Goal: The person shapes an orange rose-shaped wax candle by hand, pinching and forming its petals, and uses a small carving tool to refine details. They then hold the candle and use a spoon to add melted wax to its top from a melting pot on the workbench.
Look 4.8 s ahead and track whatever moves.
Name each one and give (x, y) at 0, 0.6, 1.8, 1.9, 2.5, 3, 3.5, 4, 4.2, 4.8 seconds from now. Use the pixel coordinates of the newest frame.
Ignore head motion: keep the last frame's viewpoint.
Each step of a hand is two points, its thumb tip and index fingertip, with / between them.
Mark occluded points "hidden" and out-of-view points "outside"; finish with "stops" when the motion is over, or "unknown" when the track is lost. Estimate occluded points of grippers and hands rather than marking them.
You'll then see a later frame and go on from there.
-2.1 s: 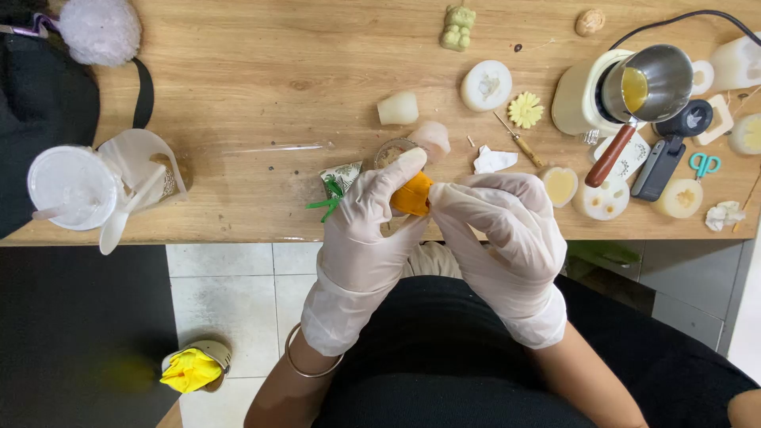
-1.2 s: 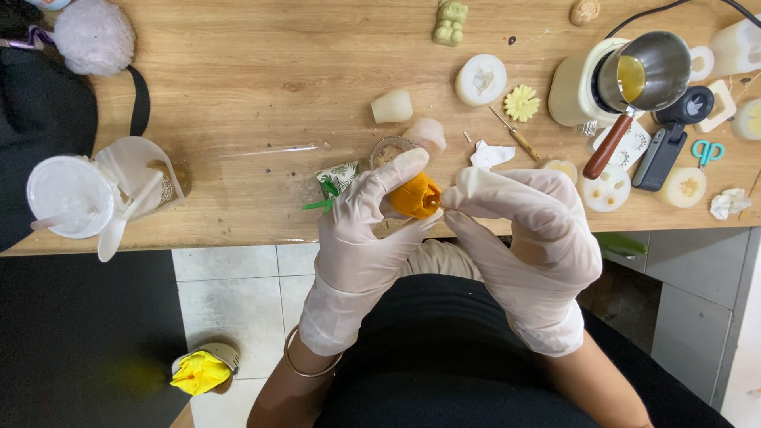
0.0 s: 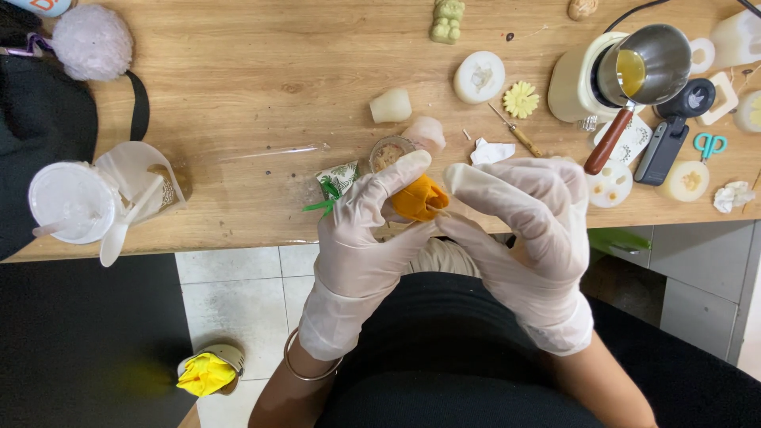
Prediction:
orange rose-shaped candle: (420, 199) (418, 210) (439, 247) (434, 256) (431, 260) (426, 234) (438, 242) (428, 211) (425, 204) (421, 196)
thin pale candle wick: hidden hidden hidden hidden hidden hidden hidden (485, 211) (475, 217) (456, 212)
left hand: (436, 218)/(419, 162) (443, 230)/(427, 172) (457, 281)/(461, 214) (450, 293)/(456, 218) (444, 298)/(457, 245) (444, 268)/(444, 209) (457, 274)/(457, 214) (452, 235)/(443, 180) (450, 229)/(443, 167) (446, 218)/(432, 159)
right hand: (440, 217)/(465, 185) (428, 201)/(440, 193) (450, 225)/(460, 191) (452, 228)/(462, 188) (437, 256)/(439, 177) (473, 200)/(485, 158) (499, 177)/(506, 135) (465, 223)/(474, 193) (449, 227)/(460, 200) (442, 217)/(453, 198)

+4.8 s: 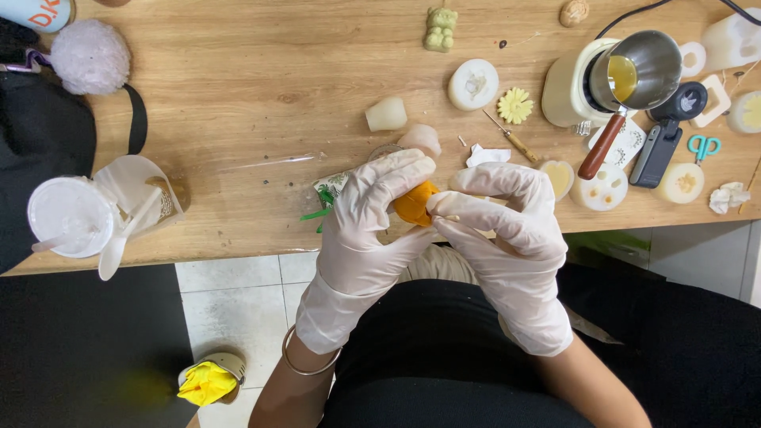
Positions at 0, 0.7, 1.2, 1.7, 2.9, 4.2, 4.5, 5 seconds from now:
orange rose-shaped candle: (415, 203) (419, 205) (413, 209) (415, 209) (422, 209) (497, 267) (514, 250) (517, 220)
wooden-handled awl: (512, 138) (512, 138) (512, 138) (512, 138) (512, 138) (512, 138) (512, 138) (503, 123)
thin pale candle wick: (449, 218) (446, 213) hidden hidden (441, 226) (506, 220) (508, 204) (513, 173)
left hand: (440, 224)/(424, 167) (442, 229)/(429, 167) (432, 235)/(426, 169) (430, 230)/(424, 171) (429, 225)/(430, 169) (501, 293)/(519, 240) (518, 274)/(526, 228) (539, 243)/(526, 191)
right hand: (436, 223)/(446, 204) (432, 222)/(458, 199) (441, 217)/(441, 200) (442, 206)/(455, 212) (449, 233)/(454, 215) (523, 235)/(524, 229) (534, 220)/(532, 224) (502, 144)/(503, 139)

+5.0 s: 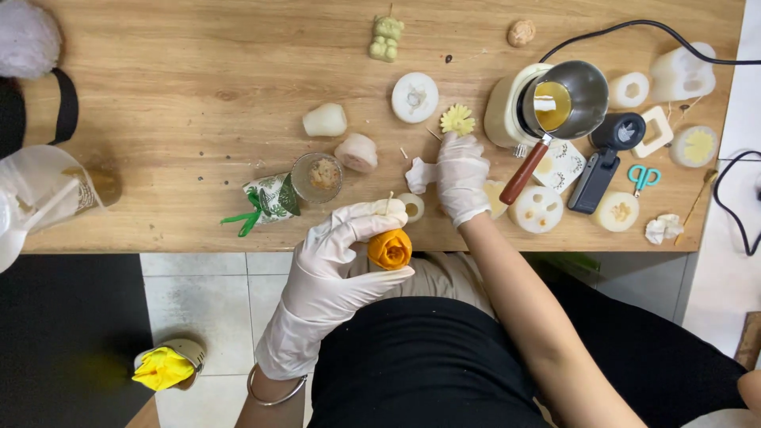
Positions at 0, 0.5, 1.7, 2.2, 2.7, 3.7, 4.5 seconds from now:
orange rose-shaped candle: (389, 248) (399, 259) (410, 233) (410, 233) (418, 239) (420, 233) (415, 232)
wooden-handled awl: (435, 136) (543, 199) (522, 263) (503, 272) (610, 295) (560, 294) (548, 291)
thin pale candle wick: (390, 200) (407, 210) (426, 237) (425, 239) (425, 242) (430, 232) (427, 232)
left hand: (410, 274)/(399, 220) (422, 291)/(409, 232) (434, 251)/(419, 200) (429, 251)/(418, 194) (445, 267)/(428, 205) (444, 258)/(427, 199) (441, 257)/(428, 199)
right hand: (452, 153)/(452, 148) (509, 202)/(522, 166) (449, 234)/(485, 251) (429, 251)/(461, 261) (653, 306)/(557, 268) (502, 260)/(497, 265) (489, 262)/(485, 263)

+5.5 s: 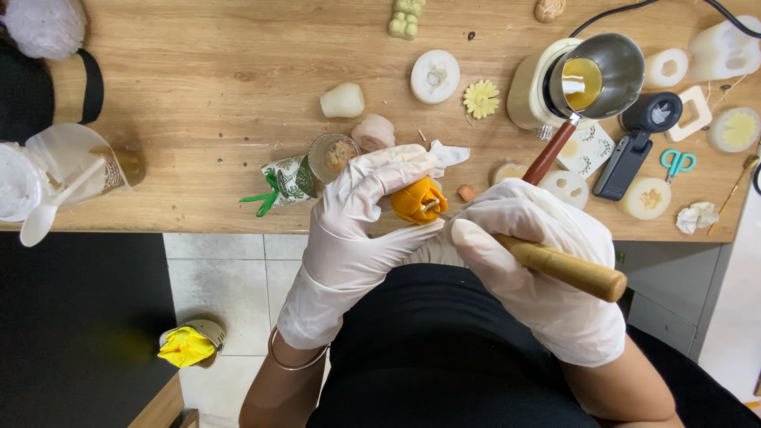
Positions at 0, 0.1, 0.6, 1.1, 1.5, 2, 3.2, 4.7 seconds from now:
orange rose-shaped candle: (419, 200) (419, 200) (418, 202) (420, 204) (421, 201) (420, 201) (441, 228) (447, 217)
wooden-handled awl: (529, 253) (525, 252) (594, 242) (626, 229) (572, 290) (535, 275) (453, 259) hidden
thin pale candle wick: (432, 204) (432, 205) (461, 188) (449, 199) (454, 210) hidden hidden hidden
left hand: (441, 225)/(426, 164) (442, 224)/(425, 165) (445, 232)/(430, 167) (448, 230)/(433, 166) (451, 225)/(434, 171) (447, 223)/(431, 163) (480, 278)/(432, 189) (482, 260)/(452, 186)
right hand: (454, 224)/(472, 231) (450, 224)/(470, 229) (516, 206)/(515, 216) (618, 194)/(570, 224) (544, 246)/(535, 243) (492, 227)/(494, 237) (556, 234)/(546, 229) (504, 226)/(490, 207)

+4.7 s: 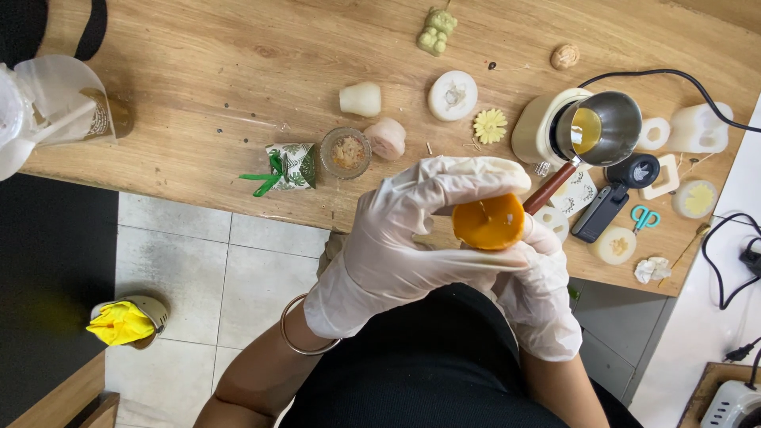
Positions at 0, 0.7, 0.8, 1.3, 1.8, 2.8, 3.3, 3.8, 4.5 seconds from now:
orange rose-shaped candle: (489, 221) (442, 176) (442, 173) (393, 127) (383, 143) (363, 187) (397, 203) (448, 211) (442, 203)
wooden-handled awl: hidden (485, 224) (499, 226) (576, 238) (473, 161) (491, 135) stops
thin pale candle wick: hidden hidden hidden hidden hidden (489, 137) (460, 147) (481, 153) (523, 165)
left hand: (515, 268)/(502, 192) (466, 208)/(447, 139) (466, 202)/(450, 136) (361, 112)/(403, 107) (354, 128)/(394, 121) (337, 174)/(376, 168) (380, 188)/(399, 181) (446, 199)/(467, 187) (431, 187)/(455, 188)
right hand: (510, 240)/(497, 220) (491, 241)/(488, 232) (485, 239)/(499, 215) (564, 244)/(582, 241) (461, 192)/(459, 165) (478, 150)/(477, 138) (474, 139)/(472, 137) (482, 168)/(463, 172) (526, 168)/(517, 164)

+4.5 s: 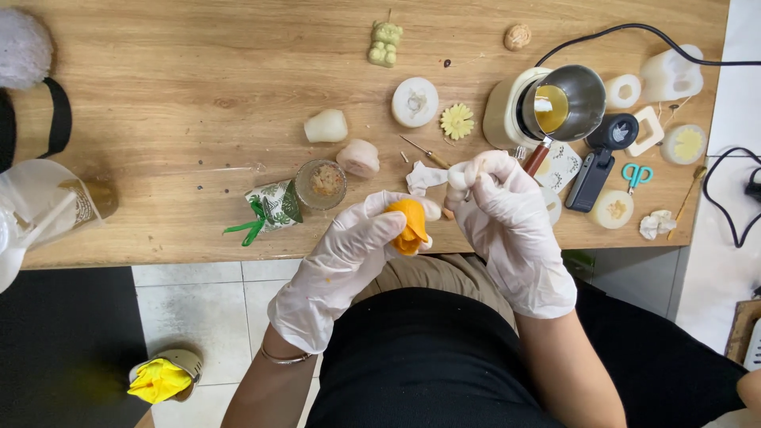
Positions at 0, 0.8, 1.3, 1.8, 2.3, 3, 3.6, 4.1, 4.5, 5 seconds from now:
orange rose-shaped candle: (407, 226) (445, 195) (446, 188) (444, 188) (441, 189) (440, 186) (431, 184) stops
thin pale candle wick: (479, 174) (482, 197) (483, 213) (474, 208) (468, 202) hidden hidden hidden (446, 187) (457, 189)
left hand: (390, 215)/(419, 207) (419, 182)/(459, 175) (423, 177)/(455, 168) (428, 182)/(450, 168) (431, 185)/(449, 169) (422, 177)/(442, 169) stops
right hand: (481, 177)/(474, 173) (497, 220)/(506, 208) (462, 214)/(486, 205) (458, 210)/(479, 206) (455, 206)/(475, 203) (457, 181)/(454, 163) (454, 198)/(458, 194) (455, 192)/(461, 198) (453, 194)/(459, 198) (457, 197)/(468, 198)

